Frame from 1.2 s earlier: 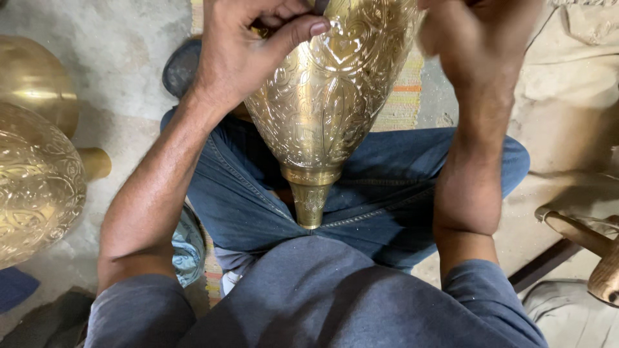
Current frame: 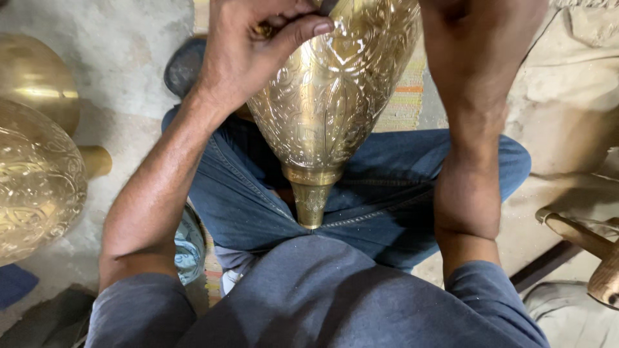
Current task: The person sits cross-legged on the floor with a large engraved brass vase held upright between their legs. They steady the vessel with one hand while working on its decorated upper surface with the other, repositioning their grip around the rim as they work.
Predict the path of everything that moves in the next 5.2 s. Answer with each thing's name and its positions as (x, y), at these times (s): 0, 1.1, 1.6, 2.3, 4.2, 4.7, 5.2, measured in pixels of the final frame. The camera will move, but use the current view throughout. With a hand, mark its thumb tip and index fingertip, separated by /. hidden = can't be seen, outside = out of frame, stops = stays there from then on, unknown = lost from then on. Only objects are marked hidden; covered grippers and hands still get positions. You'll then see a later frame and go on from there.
left hand: (324, 28)/(312, 14) (309, 7)/(294, 7) (312, 22)/(309, 11) (316, 22)/(313, 9) (323, 22)/(306, 19) stops
right hand: outside/(457, 15) (451, 1)/outside outside (443, 8)/(466, 5) outside outside outside

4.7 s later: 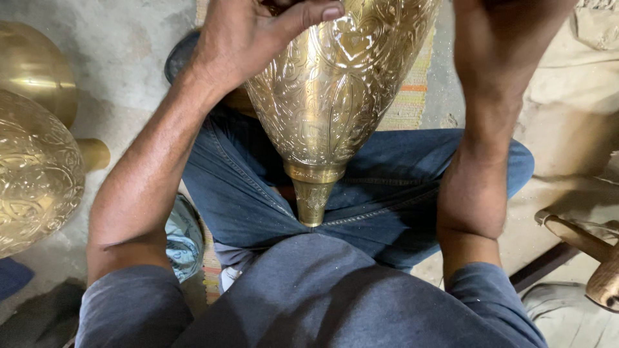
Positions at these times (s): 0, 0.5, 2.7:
left hand: (324, 17)/(309, 20) (327, 16)/(310, 17) (325, 5)/(305, 2)

